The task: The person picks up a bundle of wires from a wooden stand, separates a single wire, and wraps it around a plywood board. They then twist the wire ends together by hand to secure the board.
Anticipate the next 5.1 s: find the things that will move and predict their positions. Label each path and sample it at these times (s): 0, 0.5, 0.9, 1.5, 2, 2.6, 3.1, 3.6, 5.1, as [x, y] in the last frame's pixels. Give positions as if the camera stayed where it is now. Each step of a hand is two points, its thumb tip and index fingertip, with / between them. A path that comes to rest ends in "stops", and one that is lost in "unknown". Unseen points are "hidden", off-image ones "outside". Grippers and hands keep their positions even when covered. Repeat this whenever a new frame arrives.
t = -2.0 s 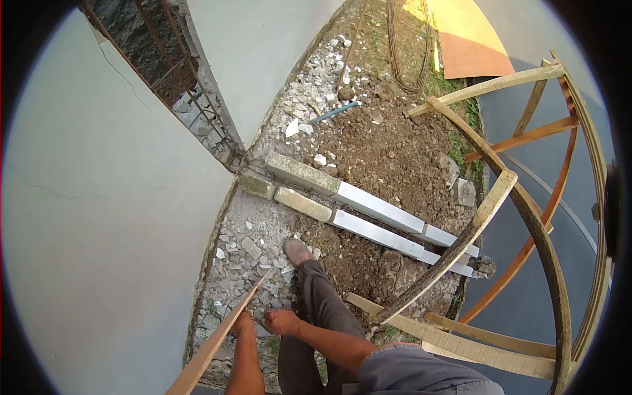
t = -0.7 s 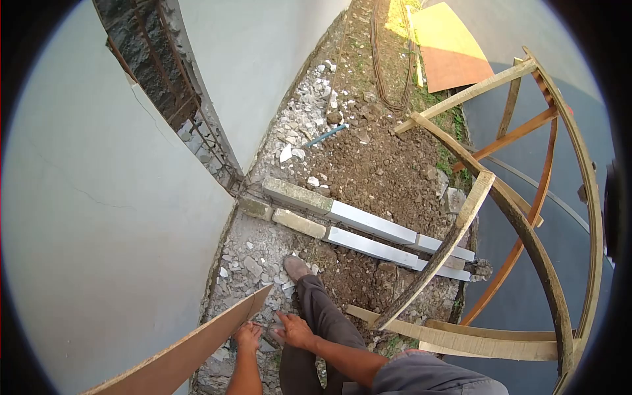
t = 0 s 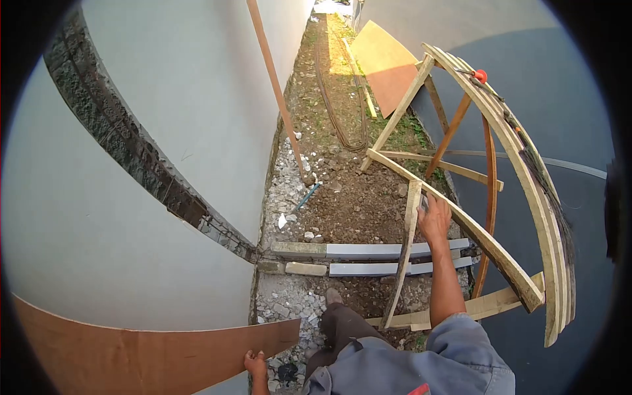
long plywood board: [148, 357] [246, 290] [303, 129] stops
bundle of dark tie wires: [543, 180] [543, 180] [543, 180] [543, 180] [543, 180] [543, 180] [543, 180] [543, 180] [506, 151]
left hand: [262, 355]/[250, 351] [265, 346]/[254, 345] [276, 280]/[275, 282] [302, 86]/[375, 73] [312, 21]/[334, 15] [354, 52]/[356, 51] [355, 76]/[355, 76] [382, 80]/[384, 81] [493, 111]/[497, 119]
right hand: [419, 212]/[427, 196] [442, 213]/[451, 202] [449, 211]/[449, 205] [445, 207]/[452, 199] [445, 224]/[459, 223] [433, 153]/[437, 157] [473, 68]/[473, 67] [481, 96]/[482, 97] [475, 109]/[489, 107]

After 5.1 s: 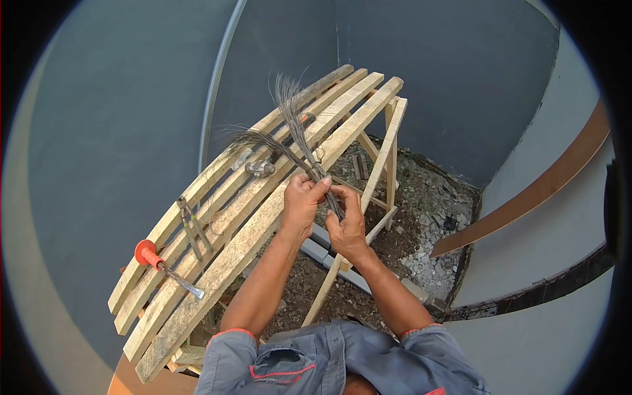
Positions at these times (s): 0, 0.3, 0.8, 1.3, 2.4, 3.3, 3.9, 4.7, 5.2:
bundle of dark tie wires: [311, 168] [299, 130] [295, 162] [299, 161] stops
left hand: [327, 180]/[319, 176] [318, 147]/[321, 129] [318, 181]/[316, 177] [321, 181]/[315, 171] [319, 187]/[314, 172] stops
right hand: [333, 210]/[337, 184] [351, 186]/[351, 167] [338, 197]/[341, 189] [343, 179]/[347, 186] [344, 182]/[348, 184] [337, 191]/[338, 191] [333, 198]/[338, 197] [342, 189]/[344, 193] [336, 205]/[339, 202]

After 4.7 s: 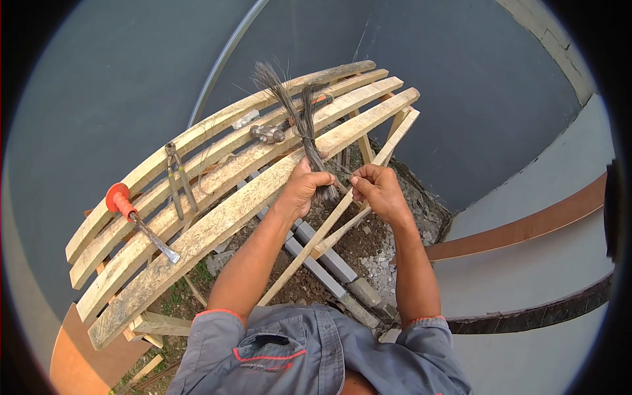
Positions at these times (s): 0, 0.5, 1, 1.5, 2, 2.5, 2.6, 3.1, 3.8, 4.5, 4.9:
bundle of dark tie wires: [307, 138] [307, 139] [307, 140] [307, 139] [299, 134] [300, 135] [301, 136] [301, 136] [310, 116] [332, 101] [340, 100]
thin tie wire strands: hidden hidden hidden hidden hidden hidden hidden hidden [344, 150] [369, 135] [361, 139]
left hand: [332, 176]/[327, 155] [331, 175]/[327, 156] [329, 173]/[326, 156] [333, 170]/[329, 154] [322, 160]/[319, 153] [323, 164]/[317, 155] [323, 164]/[317, 155] [322, 165]/[317, 153] [331, 143]/[329, 138] [351, 135]/[349, 127] [351, 135]/[342, 112]
right hand: [353, 179]/[354, 184] [346, 194]/[348, 191] [349, 192]/[351, 183] [355, 175]/[356, 172] [351, 165]/[351, 164] [351, 172]/[349, 172] [349, 173]/[347, 172] [342, 180]/[343, 173] [355, 159]/[355, 160] [381, 154]/[379, 155] [373, 158]/[376, 151]

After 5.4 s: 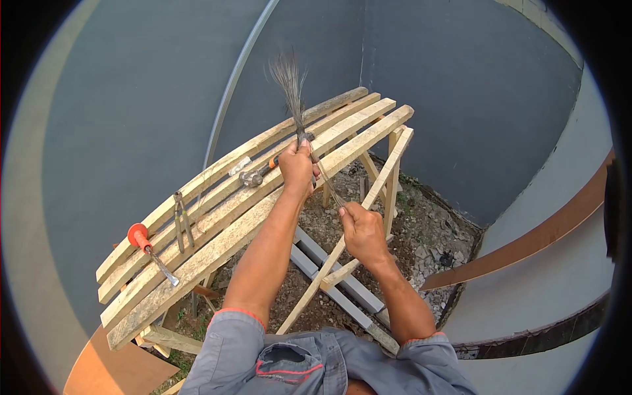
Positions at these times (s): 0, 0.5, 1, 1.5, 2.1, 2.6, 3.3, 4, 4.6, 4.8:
bundle of dark tie wires: [299, 128] [311, 104] [322, 143] stops
thin tie wire strands: [324, 178] [442, 251] [454, 245] [437, 270] [448, 260] [455, 263] [442, 253] [425, 251] [408, 261] [397, 265]
left hand: [306, 141]/[312, 142] [312, 118]/[306, 115] [389, 189]/[379, 176] [429, 272]/[429, 276] [448, 259]/[448, 265] [453, 277]/[450, 275] [428, 262]/[430, 276] [414, 249]/[418, 249] [416, 242]/[426, 253] [403, 231]/[403, 256]
right hand: [342, 211]/[347, 217] [445, 307]/[437, 309] [446, 281]/[435, 278] [435, 289]/[424, 283] [442, 298]/[439, 292] [450, 290]/[447, 289] [453, 275]/[451, 272] [438, 272]/[436, 270] [414, 290]/[415, 287] [402, 299]/[404, 290]

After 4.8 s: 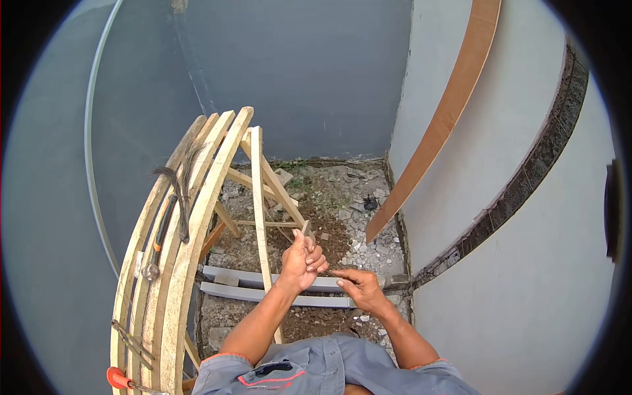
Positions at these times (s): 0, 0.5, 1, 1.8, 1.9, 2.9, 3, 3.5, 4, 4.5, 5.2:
thin tie wire strands: [311, 259] [309, 271] [319, 293] [383, 268] [385, 266] [388, 270] [389, 269] [393, 276] [367, 265] [368, 278] [383, 279]
left hand: [294, 228]/[310, 248] [300, 235]/[308, 261] [292, 251]/[298, 252] [381, 268]/[384, 272] [383, 270]/[387, 273] [384, 276]/[387, 275] [385, 274]/[388, 275] [390, 286]/[390, 286] [368, 252]/[371, 249] [352, 253]/[357, 251] [377, 262]/[380, 264]
right hand: [339, 282]/[335, 273] [336, 299]/[329, 289] [355, 323]/[352, 321] [397, 264]/[392, 260] [393, 261]/[388, 258] [398, 259]/[393, 258] [397, 261]/[391, 261] [399, 260]/[396, 260] [374, 282]/[369, 271] [393, 304]/[392, 303] [400, 300]/[400, 301]

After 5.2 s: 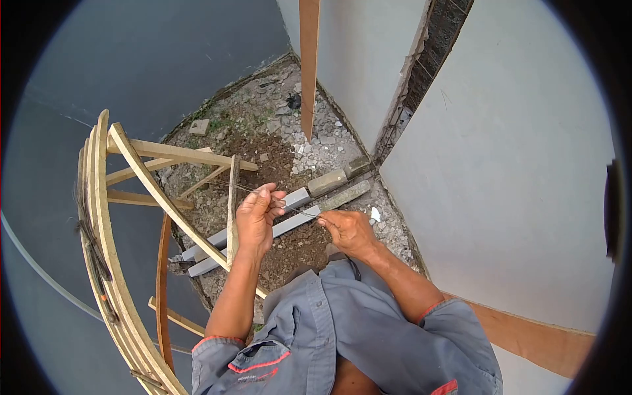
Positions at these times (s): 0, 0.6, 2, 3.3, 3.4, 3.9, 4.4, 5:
thin tie wire strands: [286, 205] [295, 207] [327, 276] [343, 203] [336, 201] [306, 200] [297, 193] [286, 188]
left hand: [265, 190]/[275, 187] [281, 191]/[291, 189] [289, 260]/[291, 260] [295, 157]/[301, 159] [277, 152]/[282, 153] [255, 163]/[260, 164] [250, 166]/[252, 165] [218, 148]/[224, 143]
right hand: [321, 221]/[325, 221] [321, 222]/[322, 218] [369, 281]/[375, 282] [408, 236]/[415, 247] [403, 240]/[408, 252] [392, 247]/[394, 253] [420, 225]/[419, 239] [401, 247]/[406, 256]

